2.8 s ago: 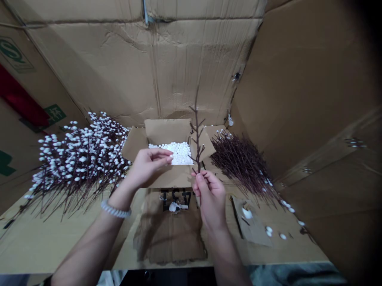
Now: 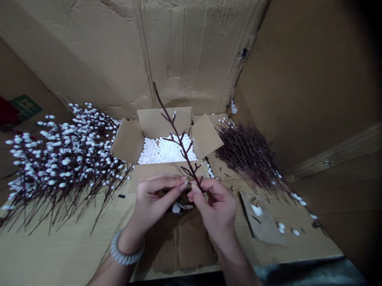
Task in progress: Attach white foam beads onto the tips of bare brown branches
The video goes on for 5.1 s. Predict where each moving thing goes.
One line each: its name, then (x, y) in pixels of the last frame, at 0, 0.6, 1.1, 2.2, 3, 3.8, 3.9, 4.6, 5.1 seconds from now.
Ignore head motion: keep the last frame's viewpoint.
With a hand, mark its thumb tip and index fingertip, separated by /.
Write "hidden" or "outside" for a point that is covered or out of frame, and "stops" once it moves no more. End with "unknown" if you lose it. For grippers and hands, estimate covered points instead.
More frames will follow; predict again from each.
right hand: (192, 187)/(192, 193) (191, 187)/(193, 196) (190, 187)/(192, 196) (190, 187)/(195, 199) stops

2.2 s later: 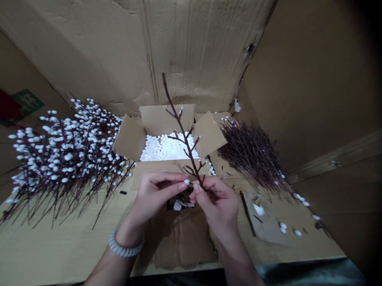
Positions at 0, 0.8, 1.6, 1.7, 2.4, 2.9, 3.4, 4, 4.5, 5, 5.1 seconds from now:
brown branch with side twigs: (191, 156) (184, 159) stops
left hand: (188, 185)/(188, 177) (186, 188)/(189, 182) (186, 188)/(189, 183) (187, 188)/(189, 182) (188, 188)/(189, 184) (188, 188)/(189, 184) (189, 188)/(189, 185) (187, 187)/(190, 185) (187, 187)/(190, 184) (186, 187)/(186, 181) (185, 188)/(186, 181)

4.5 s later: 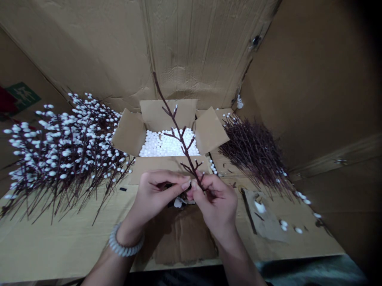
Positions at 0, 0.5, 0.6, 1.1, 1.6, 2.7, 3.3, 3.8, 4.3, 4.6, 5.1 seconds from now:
brown branch with side twigs: (188, 156) (188, 155) (188, 155) (187, 157) (187, 157) (185, 157) (202, 151) (187, 155) (184, 157) stops
white foam bead: hidden (188, 181) (188, 181) (189, 182) (190, 183) (188, 180) (196, 182) (193, 188) (193, 192) (193, 195) (193, 195)
white foam bead: hidden hidden hidden hidden hidden hidden (180, 173) (182, 175) (184, 179) stops
left hand: (188, 185)/(192, 181) (188, 184)/(188, 178) (187, 185)/(188, 178) (186, 186)/(191, 182) (190, 186)/(191, 182) (188, 183)/(188, 179) (186, 177)/(178, 169) (184, 176)/(173, 172) (186, 181)/(175, 178) (186, 182)/(175, 180) (186, 183)/(175, 182)
right hand: (192, 183)/(199, 198) (193, 184)/(196, 197) (193, 184)/(196, 198) (193, 184)/(198, 198) (193, 184)/(197, 199) (192, 184)/(190, 192) (201, 180)/(194, 189) (195, 182)/(196, 200) (196, 185)/(199, 204) (195, 188)/(195, 206) (195, 188)/(196, 208)

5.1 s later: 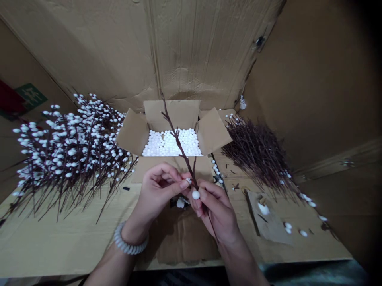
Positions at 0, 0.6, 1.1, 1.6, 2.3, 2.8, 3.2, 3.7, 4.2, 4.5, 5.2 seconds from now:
brown branch with side twigs: (186, 159) (185, 159) (184, 159) (189, 159) (206, 156) (213, 161) (201, 158) (199, 159) (201, 159) stops
white foam bead: (196, 195) (195, 194) (193, 194) (195, 199) (204, 193) (206, 188) (208, 184) stops
white foam bead: (189, 180) (189, 182) (190, 183) (191, 186) (198, 181) (193, 191) stops
left hand: (190, 183)/(178, 182) (190, 183)/(179, 184) (191, 184)/(179, 184) (195, 188)/(176, 180) (180, 172)/(174, 171) (175, 169)/(163, 163) (176, 172)/(167, 164) (182, 173)/(183, 170) (185, 173)/(186, 173) (187, 176)/(187, 175) (189, 177)/(190, 177)
right hand: (198, 188)/(199, 208) (197, 187)/(197, 207) (196, 188)/(195, 208) (194, 184)/(189, 176) (202, 180)/(199, 179) (200, 185)/(200, 184) (197, 184)/(199, 185) (193, 182)/(195, 187) (194, 181)/(196, 185) (193, 180)/(195, 185) (194, 181)/(197, 188)

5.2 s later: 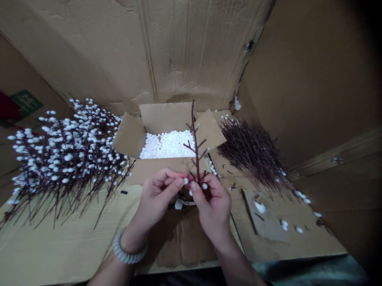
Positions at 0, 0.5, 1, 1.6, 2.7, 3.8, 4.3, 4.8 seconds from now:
brown branch with side twigs: (198, 160) (198, 160) (178, 166) (149, 158) (161, 159) (164, 157) (168, 157) (168, 157)
white foam bead: (205, 186) (203, 186) (192, 193) (163, 185) (167, 187) hidden (174, 175) (175, 176)
white foam bead: (191, 192) (190, 191) (174, 190) (152, 189) hidden hidden hidden hidden
white foam bead: (186, 181) (185, 180) (172, 184) (144, 173) (151, 172) stops
left hand: (184, 179)/(186, 179) (185, 179)/(185, 177) (187, 187)/(183, 187) (157, 171)/(157, 167) (165, 173)/(155, 155) (169, 171)/(152, 161) (171, 171)/(150, 166) (172, 172)/(149, 171)
right hand: (190, 182)/(193, 189) (191, 182)/(195, 189) (180, 190)/(182, 192) (186, 141)/(180, 136) (176, 139)/(174, 137) (175, 168)/(164, 168) (175, 169)/(164, 170) (177, 171)/(166, 169)

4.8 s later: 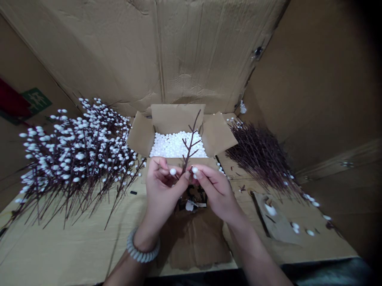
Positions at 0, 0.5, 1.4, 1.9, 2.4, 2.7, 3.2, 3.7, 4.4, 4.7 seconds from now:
brown branch with side twigs: (187, 157) (188, 157) (193, 158) (198, 159) stops
white foam bead: (173, 172) (173, 172) (177, 172) (181, 174) stops
white foam bead: (195, 170) (193, 171) (202, 168) (201, 169) (200, 170) (201, 171) (199, 171) (199, 171) (197, 173) (197, 173)
left hand: (192, 172)/(168, 171) (191, 172)/(169, 173) (192, 176)/(172, 173) (196, 179)/(176, 177) stops
right hand: (195, 171)/(182, 169) (194, 172)/(182, 169) (202, 169)/(202, 164) (200, 170)/(203, 167) (200, 174)/(204, 171) (200, 172)/(203, 169) (199, 172)/(203, 170) (199, 173)/(202, 172) (197, 174)/(201, 176) (197, 175)/(200, 174)

